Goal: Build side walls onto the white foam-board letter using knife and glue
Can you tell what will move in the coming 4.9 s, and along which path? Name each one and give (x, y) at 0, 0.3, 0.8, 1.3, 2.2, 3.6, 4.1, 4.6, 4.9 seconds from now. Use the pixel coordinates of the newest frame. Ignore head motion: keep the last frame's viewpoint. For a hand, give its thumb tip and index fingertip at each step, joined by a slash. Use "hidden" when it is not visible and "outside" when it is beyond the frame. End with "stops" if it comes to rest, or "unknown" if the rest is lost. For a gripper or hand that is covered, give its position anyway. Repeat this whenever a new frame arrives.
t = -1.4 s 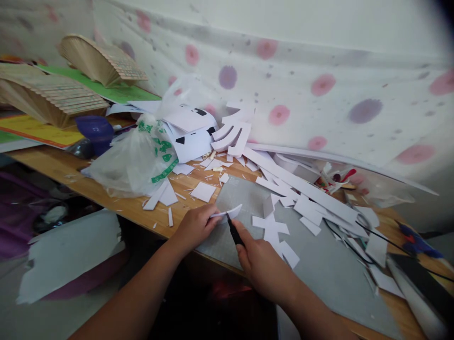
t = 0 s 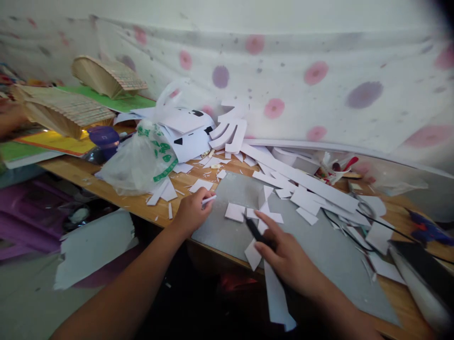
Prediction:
black craft knife: (257, 233) (322, 241) (350, 234) stops
small white foam-board rectangle: (209, 199) (241, 213) (245, 200) (249, 184) (243, 190) (243, 177) (248, 173) (250, 177) (257, 183)
white foam-board letter: (264, 236) (265, 237) (266, 234) (265, 223) (263, 221) (275, 207) stops
blue hot glue gun: (429, 230) (429, 230) (429, 230) (429, 230) (429, 230) hidden hidden (332, 181) (322, 213)
white foam-board offcut: (215, 197) (210, 194) (202, 189) (200, 189) stops
left hand: (212, 201)/(212, 200) (237, 214)/(239, 213) (202, 190)/(201, 189) (254, 176)/(250, 178) (243, 182)/(237, 184) (241, 172)/(237, 173) (243, 170)/(236, 174) (249, 174)/(244, 176) (254, 178)/(248, 180)
right hand: (259, 239)/(255, 211) (321, 248)/(315, 230) (256, 317)/(248, 259) (290, 254)/(276, 249) (299, 246)/(282, 234) unknown

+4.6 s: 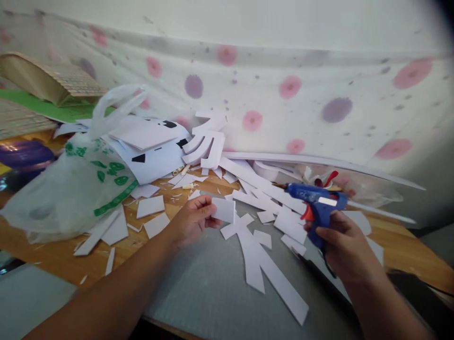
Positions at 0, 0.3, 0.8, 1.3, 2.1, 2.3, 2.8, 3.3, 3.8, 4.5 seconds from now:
small white foam-board rectangle: (223, 210) (231, 217) (238, 223) (238, 227) (240, 226) (237, 220) (235, 216) (235, 215) (240, 222) (240, 225)
blue hot glue gun: (318, 201) (312, 240) (307, 254) (301, 256) (308, 251) (304, 225) (303, 217) (304, 224) (301, 239) (300, 240)
left hand: (220, 207)/(216, 207) (226, 212)/(221, 213) (233, 218)/(225, 223) (233, 221)/(225, 225) (233, 220)/(226, 225) (232, 217)/(223, 222) (231, 214)/(221, 217) (231, 214)/(221, 217) (234, 218)/(225, 222) (235, 220)/(226, 224)
right hand: (314, 230)/(319, 218) (293, 251)/(285, 237) (290, 259)/(285, 253) (284, 257)/(283, 261) (289, 256)/(284, 258) (302, 238)/(289, 228) (311, 257)/(291, 223) (308, 244)/(291, 230) (290, 247)/(283, 249) (287, 248)/(283, 250)

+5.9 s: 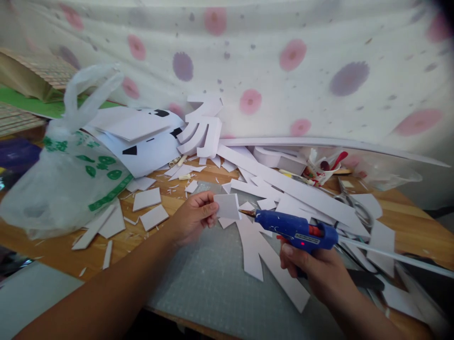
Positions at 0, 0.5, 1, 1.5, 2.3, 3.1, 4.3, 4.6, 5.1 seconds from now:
small white foam-board rectangle: (226, 206) (224, 202) (222, 200) (221, 201) (233, 228) (233, 230) (230, 228) (230, 227) (228, 224)
blue hot glue gun: (297, 230) (294, 231) (293, 232) (308, 215) (292, 231) (289, 232) (287, 234) stops
left hand: (221, 204)/(212, 208) (217, 202)/(209, 206) (216, 199)/(207, 205) (211, 199)/(209, 202) (229, 215)/(232, 217) (229, 216)/(230, 220) (226, 214)/(228, 217) (225, 214)/(228, 216) (222, 210)/(224, 213)
right hand: (281, 243)/(278, 243) (278, 245)/(277, 245) (275, 243)/(275, 243) (289, 226)/(287, 227) (274, 244)/(275, 246) (273, 244)/(273, 245) (271, 248)/(272, 249) (272, 248)/(275, 254) (273, 249)/(277, 256)

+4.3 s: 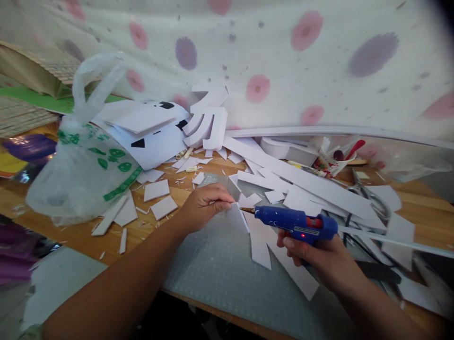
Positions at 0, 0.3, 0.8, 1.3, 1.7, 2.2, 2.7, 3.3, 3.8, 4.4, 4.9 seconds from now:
small white foam-board rectangle: (238, 217) (238, 216) (235, 213) (246, 209) (313, 264) (304, 268) (301, 270) (301, 272) (251, 195) (246, 212) (244, 213)
blue hot glue gun: (297, 224) (297, 224) (296, 224) (313, 194) (318, 195) (298, 200) (294, 200) (297, 201) (341, 203) (311, 219) (306, 224)
left hand: (234, 204)/(236, 207) (233, 204)/(236, 206) (230, 199)/(232, 203) (241, 199)/(241, 200) (307, 245)/(299, 244) (301, 248)/(294, 245) (298, 252)/(292, 248) (302, 250)/(299, 251) (243, 183)/(241, 186) (241, 195)/(241, 200) (241, 197)/(240, 203)
right hand: (280, 237)/(280, 239) (281, 237)/(283, 243) (282, 239)/(286, 246) (324, 201)/(296, 203) (337, 199)/(296, 200) (337, 216)/(310, 202) (357, 208)/(354, 210) (328, 214)/(288, 226) (333, 224)/(311, 214) (292, 238)/(288, 233) (286, 242)/(283, 239)

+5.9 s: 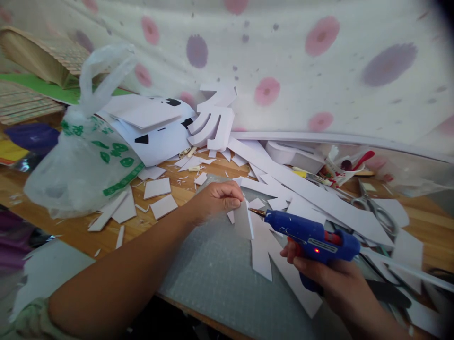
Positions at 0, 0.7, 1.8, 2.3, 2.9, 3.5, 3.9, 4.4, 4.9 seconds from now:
small white foam-board rectangle: (243, 219) (242, 221) (237, 212) (235, 207) (238, 198) (245, 201) stops
blue hot glue gun: (312, 237) (311, 237) (310, 242) (309, 244) (323, 242) (331, 240) (327, 239) stops
left hand: (242, 203)/(242, 207) (244, 205)/(243, 210) (237, 197)/(236, 200) (233, 192)/(233, 195) (233, 186)/(232, 190) (238, 192)/(237, 195) stops
right hand: (291, 255)/(289, 251) (291, 255)/(289, 253) (289, 262)/(287, 256) (289, 264)/(286, 256) (296, 260)/(290, 252) (302, 256)/(297, 246) stops

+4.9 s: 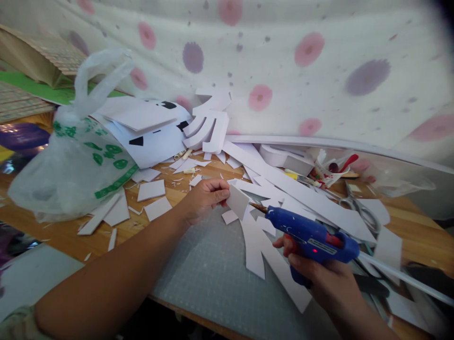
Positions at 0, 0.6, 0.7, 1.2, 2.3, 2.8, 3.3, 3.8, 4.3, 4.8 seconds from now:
small white foam-board rectangle: (238, 201) (237, 200) (236, 200) (235, 197) hidden hidden (230, 194) (230, 208) (235, 204) (235, 209)
blue hot glue gun: (312, 236) (311, 237) (310, 237) (306, 239) (398, 191) outside outside (434, 244) stops
right hand: (288, 253)/(286, 245) (288, 252)/(285, 246) (286, 253)/(281, 246) (282, 254)/(278, 249) (388, 200)/(370, 197) outside outside (275, 182)/(271, 181) (248, 202)/(238, 197) (244, 202)/(240, 203)

